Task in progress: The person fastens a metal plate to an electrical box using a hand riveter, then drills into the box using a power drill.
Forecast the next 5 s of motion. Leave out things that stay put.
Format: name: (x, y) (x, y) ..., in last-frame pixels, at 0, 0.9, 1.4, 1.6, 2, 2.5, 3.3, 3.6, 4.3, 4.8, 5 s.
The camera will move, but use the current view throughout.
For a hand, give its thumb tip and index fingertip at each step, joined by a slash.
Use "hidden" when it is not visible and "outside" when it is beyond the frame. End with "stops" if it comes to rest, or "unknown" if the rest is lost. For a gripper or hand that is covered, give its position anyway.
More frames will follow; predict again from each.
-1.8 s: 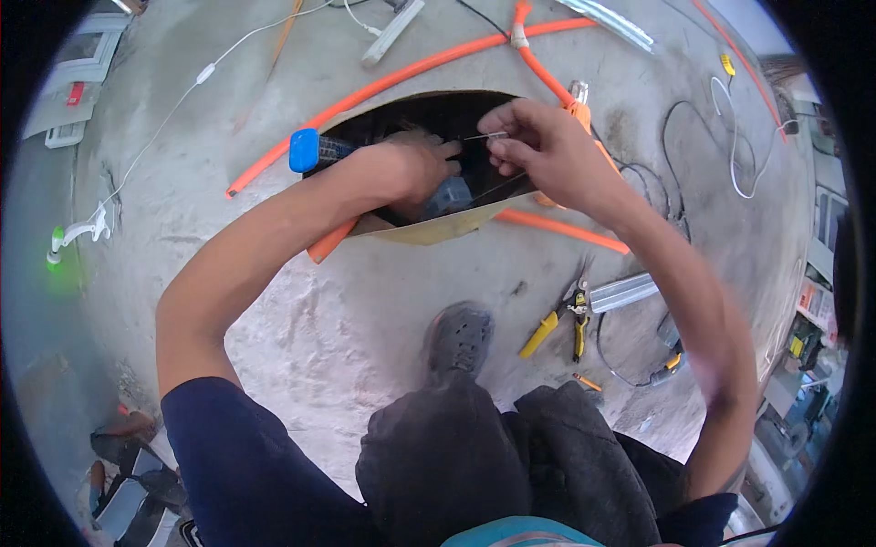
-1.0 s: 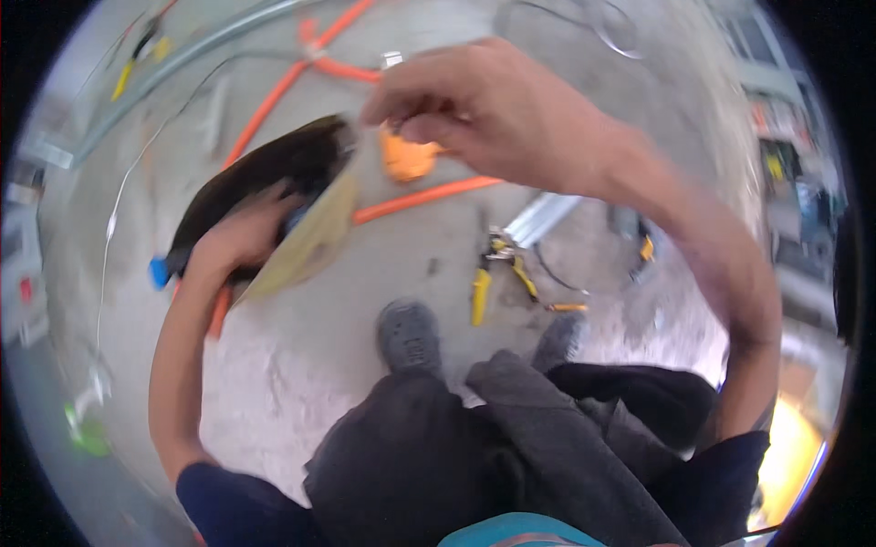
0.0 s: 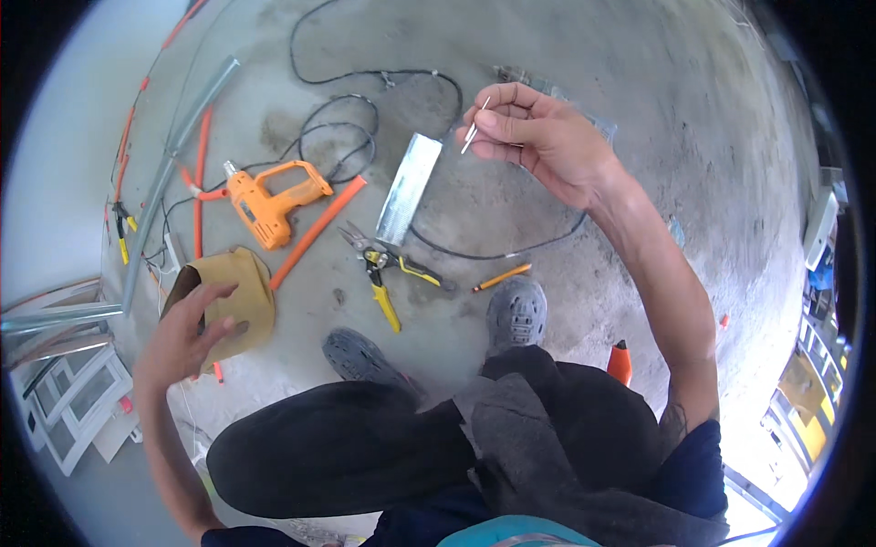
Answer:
black hand riveter with yellow grips: (122, 224) (122, 224) (122, 224) (122, 224) (122, 224) (122, 224) (122, 224) (122, 224) (123, 229) (117, 215) (89, 191)
thin silver blind rivet: (468, 139) (491, 221) (482, 208) stops
left hand: (231, 321)/(229, 287) (386, 181)/(391, 163) (372, 192)/(372, 179) (387, 194)/(367, 179) (423, 212)/(382, 188) (332, 150)/(313, 136) (133, 275)/(127, 279) (143, 227)/(140, 227) (146, 219)/(142, 230) (106, 239)/(110, 240) (82, 224)/(88, 223)
right hand: (481, 118)/(471, 107) (489, 207)/(484, 200) (543, 166)/(534, 158) (541, 168)/(532, 152) (500, 183)/(497, 162) (511, 163)/(510, 156) (496, 110)/(494, 100) (648, 158)/(653, 151) (743, 269)/(749, 261) (731, 152)/(728, 149) (633, 73)/(631, 76)

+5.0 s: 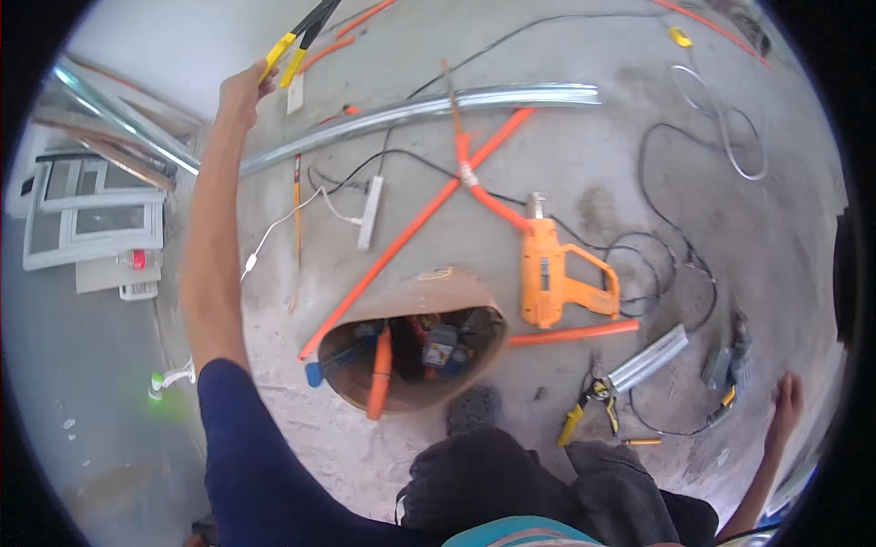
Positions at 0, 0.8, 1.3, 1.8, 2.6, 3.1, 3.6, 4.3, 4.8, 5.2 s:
black hand riveter with yellow grips: (305, 30) (753, 426) (730, 471) (701, 471) (690, 463) (693, 456) (715, 468) (726, 424) (724, 442) (718, 445)
thin silver blind rivet: hidden (759, 356) (734, 419) hidden hidden (686, 396) (696, 379) (708, 356) (759, 387) (756, 402)
left hand: (265, 57)/(271, 62) (727, 434)/(712, 422) (730, 416)/(739, 393) (695, 412)/(694, 409) (683, 421)/(677, 422) (684, 380)/(677, 391) (702, 409)/(698, 419) (711, 347)/(703, 348) (765, 379)/(759, 373) (761, 395)/(756, 390)
right hand: (790, 377)/(787, 372) (731, 391)/(758, 346) (721, 438)/(740, 408) (679, 453)/(691, 418) (661, 452)/(669, 423) (674, 437)/(694, 412) (711, 445)/(726, 419) (714, 430)/(720, 401) (715, 437)/(706, 429) (706, 441)/(697, 432)

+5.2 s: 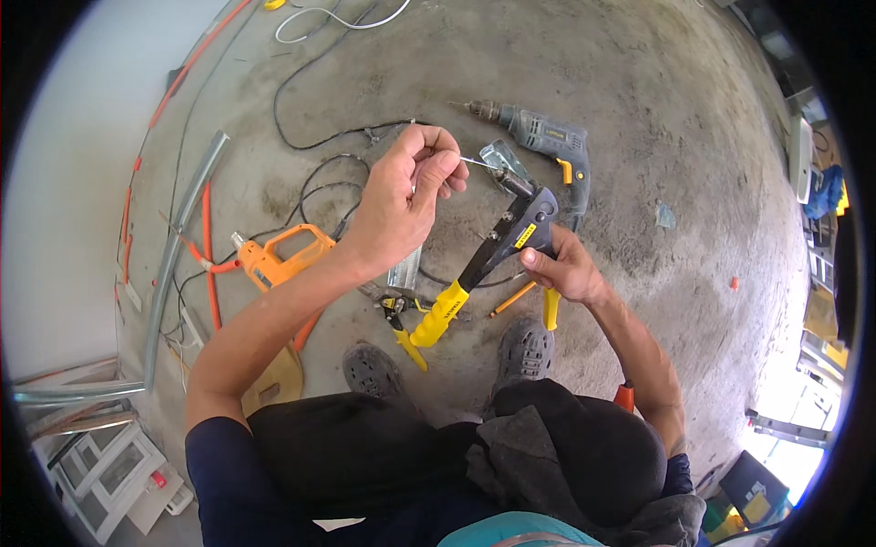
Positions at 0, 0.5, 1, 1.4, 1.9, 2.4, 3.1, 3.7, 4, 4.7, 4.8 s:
black hand riveter with yellow grips: (501, 249) (502, 249) (504, 250) (506, 250) (517, 271) (561, 275) (527, 273) (516, 281) (522, 280) (512, 274) (509, 275)
metal electrical box: (501, 160) (501, 160) (501, 160) (501, 160) (501, 160) (499, 163) (464, 236) (444, 241) (397, 223) (360, 227) (354, 230)
short shiny metal plate: (405, 267) (405, 267) (405, 267) (405, 267) (405, 267) (405, 267) (405, 267) (405, 267) (428, 235) (406, 228) (401, 232)
thin silver blind rivet: (474, 161) (473, 166) (476, 166) (480, 167) (522, 183) (581, 200) (539, 196) (536, 197) (545, 196) (543, 187) (537, 187)
left hand: (454, 152)/(458, 155) (453, 157)/(455, 163) (456, 157)/(455, 165) (458, 159)/(457, 164) (513, 178)/(513, 161) (518, 167)/(470, 168) (454, 229)/(443, 224) (432, 229)/(445, 217) (393, 199)/(414, 204) (354, 213)/(371, 206) (352, 216)/(368, 208)
right hand: (523, 250)/(515, 250) (525, 251)/(518, 250) (526, 253)/(517, 248) (528, 255)/(516, 246) (543, 257)/(530, 255) (596, 261)/(581, 264) (565, 249)/(554, 258) (554, 258)/(534, 255) (562, 259)/(540, 256) (555, 249)/(534, 248) (551, 252)/(530, 251)

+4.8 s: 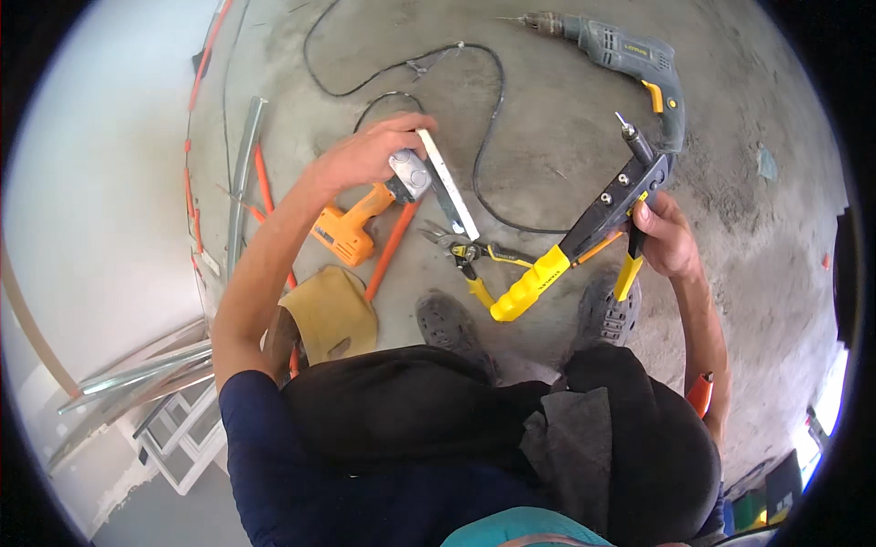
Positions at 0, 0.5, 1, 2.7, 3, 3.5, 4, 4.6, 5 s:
black hand riveter with yellow grips: (590, 228) (518, 240) (471, 232) (477, 235) (469, 234) (447, 242) (444, 241) (436, 239) (453, 228)
metal electrical box: (409, 176) (431, 178) (422, 169) (445, 159) (437, 155) (416, 158) stops
short shiny metal plate: (448, 186) (441, 205) (441, 196) (425, 196) stops
thin silver blind rivet: (620, 118) (515, 156) (464, 156) (482, 161) (466, 166) (437, 182) (431, 180) (423, 180) (442, 161)
left hand: (405, 162)/(421, 151) (415, 167)/(440, 161) (423, 169)/(431, 148) (427, 164)/(427, 146) (416, 158)/(420, 141) (397, 157)/(389, 152) (421, 156)/(414, 167) (431, 178)/(415, 163) (438, 175)/(400, 151)
right hand: (639, 203)/(615, 198) (548, 226)/(525, 211) (496, 216)/(482, 214) (500, 224)/(490, 219) (488, 224)/(479, 221) (463, 233)/(458, 226) (461, 233)/(456, 229) (451, 231)/(447, 229) (475, 216)/(466, 211)

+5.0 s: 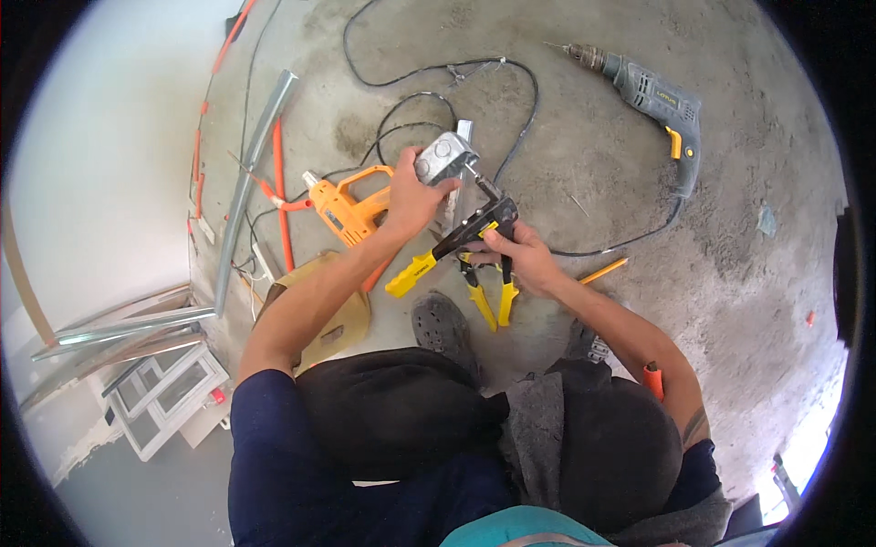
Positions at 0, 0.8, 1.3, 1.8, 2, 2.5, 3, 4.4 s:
black hand riveter with yellow grips: (468, 234) (513, 211) (515, 201) (517, 195) (518, 188) (513, 162) (522, 168) (573, 112)
thin silver blind rivet: (469, 168) (482, 152) hidden hidden hidden hidden hidden hidden
left hand: (461, 181)/(428, 150) (462, 173)/(430, 148) (459, 173)/(431, 152) (456, 172)/(429, 152) (455, 170)/(428, 151) (452, 168)/(424, 152) (462, 176)/(424, 154) (468, 166)/(441, 121)
right hand: (492, 226)/(482, 220) (519, 194)/(523, 200) (514, 187)/(525, 197) (509, 183)/(528, 190) (508, 177)/(530, 186) (527, 157)/(536, 166) (530, 160)/(536, 167) (494, 142)/(490, 134)

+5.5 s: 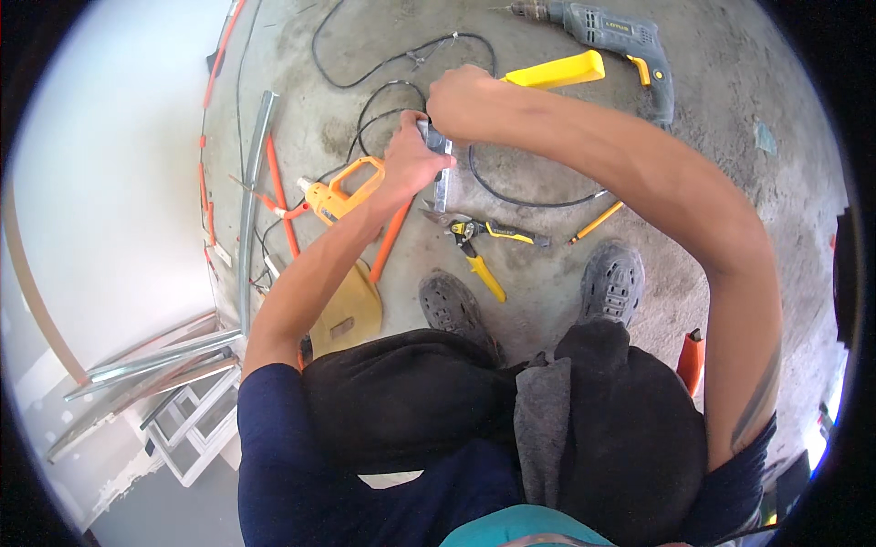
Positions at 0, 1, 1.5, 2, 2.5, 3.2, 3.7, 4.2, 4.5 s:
black hand riveter with yellow grips: (531, 77) (476, 68) (477, 70) (507, 76) (520, 81) (511, 141) (530, 52) (431, 46) (453, 45)
metal electrical box: (433, 137) (417, 150) (422, 156) (415, 139) (428, 132) (433, 128) (433, 126) (410, 147) (406, 149)
left hand: (452, 154)/(423, 113) (432, 153)/(408, 115) (434, 156)/(417, 116) (438, 149)/(415, 113) (440, 147)/(411, 114) (441, 145)/(414, 113) (443, 150)/(415, 112) (428, 151)/(408, 119) (430, 153)/(407, 120)
right hand: (471, 130)/(462, 123) (431, 134)/(417, 125) (433, 139)/(418, 128) (459, 129)/(445, 120) (468, 132)/(457, 118) (482, 127)/(487, 123) (465, 109)/(463, 107) (405, 117)/(393, 117) (431, 118)/(422, 120)

